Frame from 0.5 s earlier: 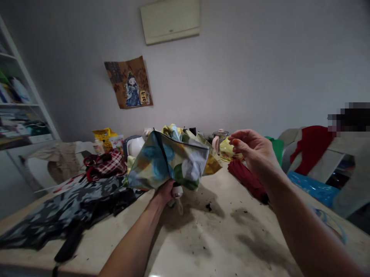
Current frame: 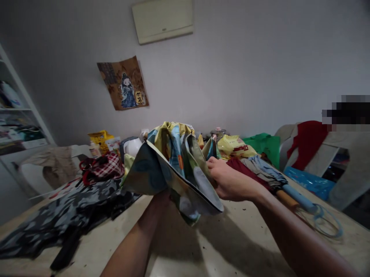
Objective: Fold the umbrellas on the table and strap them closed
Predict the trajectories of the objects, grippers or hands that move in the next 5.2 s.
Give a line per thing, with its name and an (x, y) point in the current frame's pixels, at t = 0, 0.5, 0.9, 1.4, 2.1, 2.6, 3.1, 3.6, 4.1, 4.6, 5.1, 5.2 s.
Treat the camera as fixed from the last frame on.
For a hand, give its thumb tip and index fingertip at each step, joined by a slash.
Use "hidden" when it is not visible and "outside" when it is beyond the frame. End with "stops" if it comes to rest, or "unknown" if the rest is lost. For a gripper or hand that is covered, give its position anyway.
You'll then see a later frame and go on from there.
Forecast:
yellow, white and green patterned folding umbrella: (172, 168) (165, 161) (160, 157) (169, 156) (167, 155) (167, 156) (161, 156) (154, 156) (160, 155) (167, 157) stops
right hand: (206, 188)/(207, 185) (234, 161)/(234, 163) (202, 165)/(203, 144) (218, 146)/(218, 148) (206, 166)/(207, 153) (207, 161)/(204, 157) (207, 156)/(212, 154) (210, 149)/(211, 150) (209, 157)/(206, 156) (199, 166)/(202, 148) (207, 153)/(205, 156) (207, 152)/(203, 151)

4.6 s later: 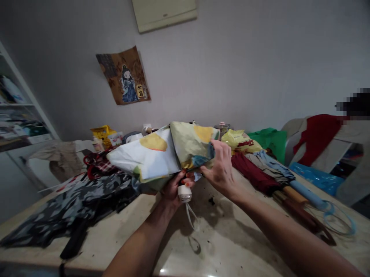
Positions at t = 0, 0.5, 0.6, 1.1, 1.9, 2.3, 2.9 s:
yellow, white and green patterned folding umbrella: (171, 152) (171, 155) (171, 154) (166, 150) (183, 154) (179, 151) (170, 153)
left hand: (184, 171)/(184, 174) (183, 170)/(181, 172) (183, 170)/(181, 171) (179, 169)/(175, 171) (184, 176)/(178, 179) (180, 174)/(177, 175) (176, 169)/(174, 170)
right hand: (205, 161)/(208, 143) (212, 148)/(211, 151) (213, 147)/(209, 146) (224, 146)/(219, 137) (239, 141)/(233, 146) (234, 129)/(234, 134) (206, 153)/(213, 151)

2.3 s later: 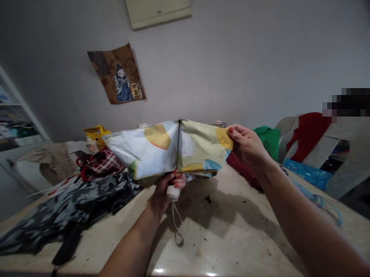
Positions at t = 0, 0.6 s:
yellow, white and green patterned folding umbrella: (175, 151) (166, 152)
right hand: (228, 128)/(229, 133) (202, 151)/(209, 150)

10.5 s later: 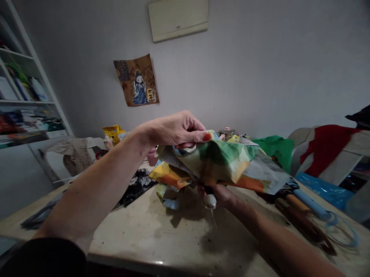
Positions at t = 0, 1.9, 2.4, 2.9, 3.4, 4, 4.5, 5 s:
yellow, white and green patterned folding umbrella: (209, 164) (210, 164) (211, 161) (204, 161) (212, 161) (216, 162) stops
left hand: (209, 131)/(196, 142) (196, 153)/(193, 153) (187, 151)/(186, 156) unknown
right hand: (202, 182)/(202, 187) (201, 183)/(202, 186) (205, 177)/(205, 183) (203, 179)/(203, 185) (202, 178)/(204, 182) stops

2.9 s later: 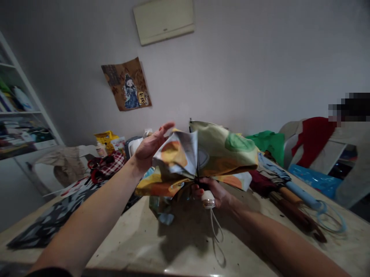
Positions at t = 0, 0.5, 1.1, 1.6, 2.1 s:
yellow, white and green patterned folding umbrella: (198, 162) (205, 162) (209, 162) stops

